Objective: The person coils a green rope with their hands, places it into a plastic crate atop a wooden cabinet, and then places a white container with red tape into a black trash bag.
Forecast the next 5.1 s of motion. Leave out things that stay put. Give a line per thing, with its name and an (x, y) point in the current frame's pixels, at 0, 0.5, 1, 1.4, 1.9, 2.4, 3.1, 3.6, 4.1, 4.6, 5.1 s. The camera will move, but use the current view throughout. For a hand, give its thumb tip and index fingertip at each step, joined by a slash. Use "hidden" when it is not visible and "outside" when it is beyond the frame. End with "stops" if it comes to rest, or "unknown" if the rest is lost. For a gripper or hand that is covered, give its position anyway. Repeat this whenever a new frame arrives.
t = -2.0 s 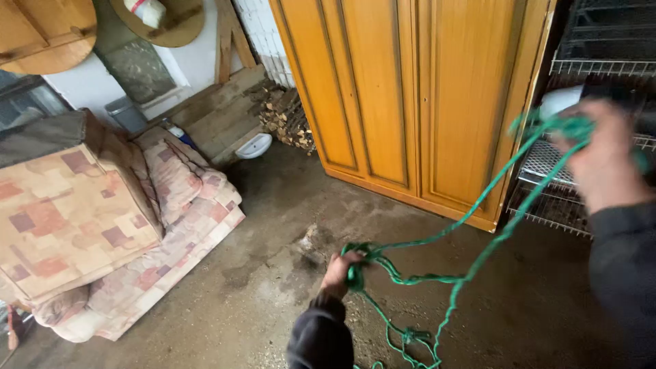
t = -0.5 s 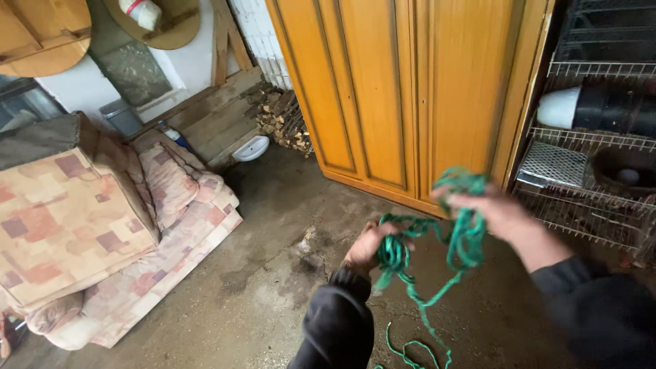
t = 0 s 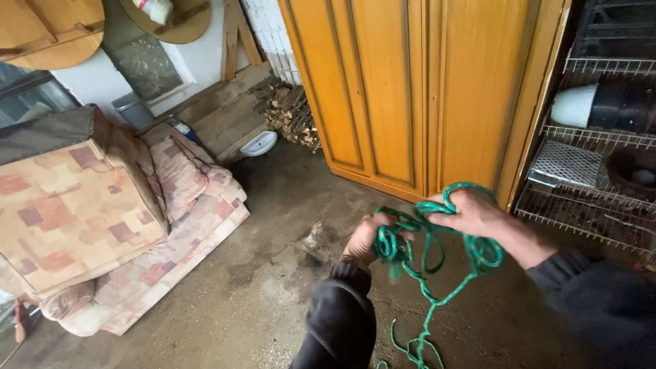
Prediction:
green rope: (436, 234) (436, 228) (433, 220) (447, 218) (444, 216) (428, 236) (444, 213) (436, 216) (437, 262) (405, 283) (429, 192)
left hand: (390, 218)/(407, 218) (400, 230)/(410, 223) (408, 227)/(415, 218) (383, 205)/(378, 194) (389, 200)/(389, 203) (397, 202)/(391, 210) (415, 218)/(415, 211) (423, 188)/(414, 164) (414, 169)/(420, 158) (436, 201)/(437, 189) (411, 199)/(415, 200)
right hand: (433, 225)/(431, 211) (437, 203)/(432, 190) (445, 188)/(435, 181) (464, 191)/(458, 190) (445, 208)/(448, 199) (423, 230)/(424, 204) (453, 186)/(443, 177) (428, 209)/(429, 190) (427, 239)/(439, 237) (432, 196)/(398, 164) (469, 181)/(464, 184)

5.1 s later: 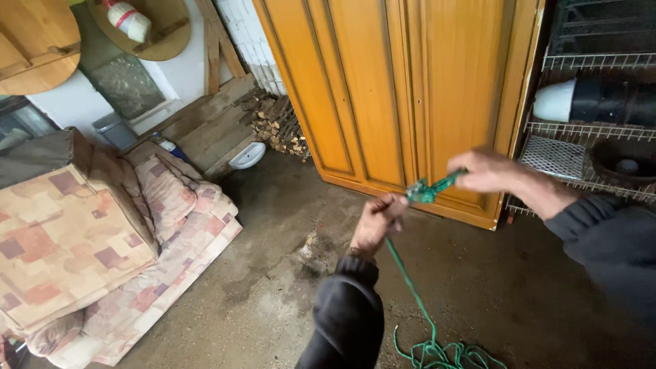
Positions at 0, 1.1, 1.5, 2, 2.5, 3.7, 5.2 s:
green rope: (422, 195) (426, 201) (444, 160) (439, 222) (465, 134) (442, 226) (452, 232)
left hand: (405, 203)/(409, 204) (409, 194)/(415, 191) (415, 205)/(426, 227) (430, 213)/(419, 213) (454, 247)/(455, 258) (435, 199)/(431, 202) (435, 227)/(435, 218)
right hand: (462, 181)/(457, 185) (447, 200)/(430, 213) (472, 136)/(432, 160) (439, 211)/(429, 234) (479, 135)/(459, 139) (451, 245)/(451, 246) (460, 257)/(439, 243)

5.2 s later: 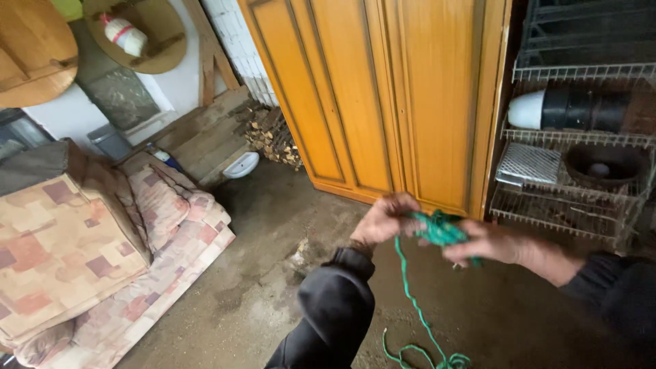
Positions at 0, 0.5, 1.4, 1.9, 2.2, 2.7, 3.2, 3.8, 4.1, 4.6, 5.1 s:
green rope: (439, 231) (460, 148) (475, 156) (451, 224) (459, 150) (446, 228) (493, 159) (449, 233) (461, 190) (470, 159) (471, 158)
left hand: (422, 227)/(422, 218) (448, 241)/(458, 256) (441, 240)/(457, 263) (414, 199)/(406, 206) (437, 227)/(461, 231) (413, 212)/(402, 188) (403, 207)/(411, 225) (422, 220)/(418, 213) (431, 213)/(421, 205) (473, 219)/(456, 198) (463, 240)/(461, 244)
right hand: (446, 255)/(426, 243) (444, 169)/(448, 172) (468, 166)/(453, 141) (460, 243)/(440, 241) (464, 153)/(438, 131) (452, 241)/(437, 249) (543, 125)/(487, 138) (457, 252)/(447, 258) (487, 180)/(461, 215) (497, 140)/(463, 177) (448, 171)/(452, 170)

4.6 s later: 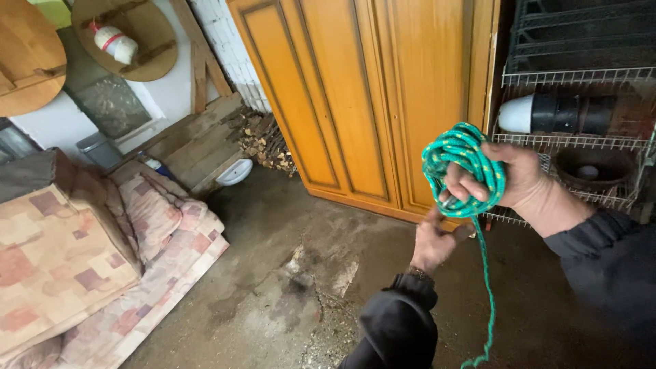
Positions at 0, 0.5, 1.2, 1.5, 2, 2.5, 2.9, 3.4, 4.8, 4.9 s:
green rope: (464, 166) (466, 164) (448, 170) (438, 205) (433, 201) (432, 223) (426, 226) (430, 178) (442, 222) (441, 193)
left hand: (469, 225)/(452, 204) (460, 246)/(458, 249) (418, 229)/(424, 255) (412, 244)/(419, 240) (410, 238)/(408, 224) (410, 242)/(409, 233) (401, 200)/(401, 213) (414, 234)/(413, 227) (411, 212)/(413, 208) (415, 222)/(417, 211)
right hand: (490, 147)/(458, 183) (443, 178)/(447, 176) (459, 166)/(417, 169) (424, 255)/(438, 225) (450, 215)/(394, 196) (429, 247)/(428, 240) (445, 227)/(409, 246) (409, 218)/(415, 193) (454, 227)/(431, 244) (466, 182)/(422, 186)

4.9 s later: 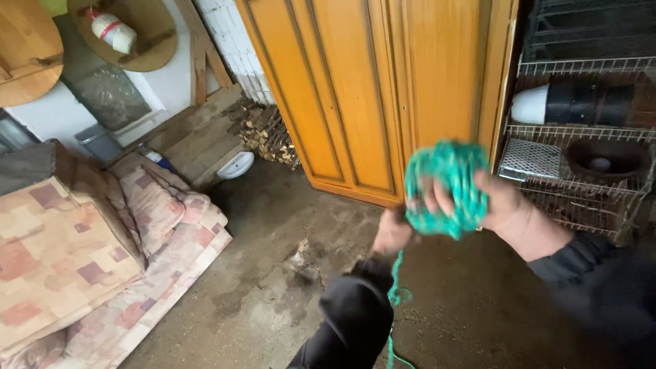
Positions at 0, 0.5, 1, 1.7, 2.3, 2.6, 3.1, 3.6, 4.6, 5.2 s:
green rope: (449, 188) (459, 224) (456, 127) (479, 152) (488, 152) (493, 154) (511, 132) (465, 260) (453, 184) (444, 190)
left hand: (419, 217)/(422, 205) (402, 213)/(402, 207) (430, 250)/(429, 251) (410, 225)/(416, 219) (400, 199)/(407, 208) (401, 221)/(402, 218) (398, 243)/(399, 240) (371, 199)/(372, 200) (400, 232)/(405, 222) (434, 226)/(436, 219)
right hand: (481, 176)/(433, 180) (439, 254)/(453, 238) (422, 151)/(421, 136) (442, 193)/(455, 176) (453, 199)/(472, 188) (473, 205)/(485, 192) (470, 161)/(477, 145) (482, 285)/(453, 275) (428, 219)/(461, 214) (461, 177)/(427, 168)

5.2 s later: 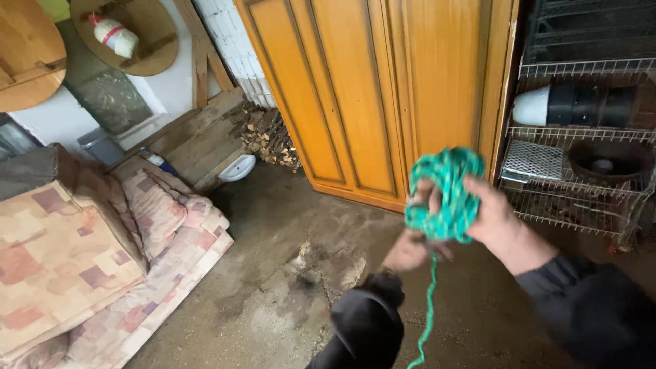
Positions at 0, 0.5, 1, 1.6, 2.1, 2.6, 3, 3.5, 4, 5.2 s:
green rope: (448, 193) (471, 239) (502, 221) (572, 240) (643, 266) outside outside outside outside outside
left hand: (438, 229)/(441, 222) (425, 228)/(416, 229) (459, 248)/(463, 258) (528, 270)/(519, 264) (589, 278)/(576, 265) (619, 209)/(640, 233) (625, 203)/(652, 229) outside (652, 210)/(633, 211) (627, 219)/(612, 217)
right hand: (466, 180)/(431, 171) (456, 269)/(458, 245) (517, 221)/(477, 217) (529, 286)/(524, 251) (600, 314)/(620, 296) outside outside outside outside outside

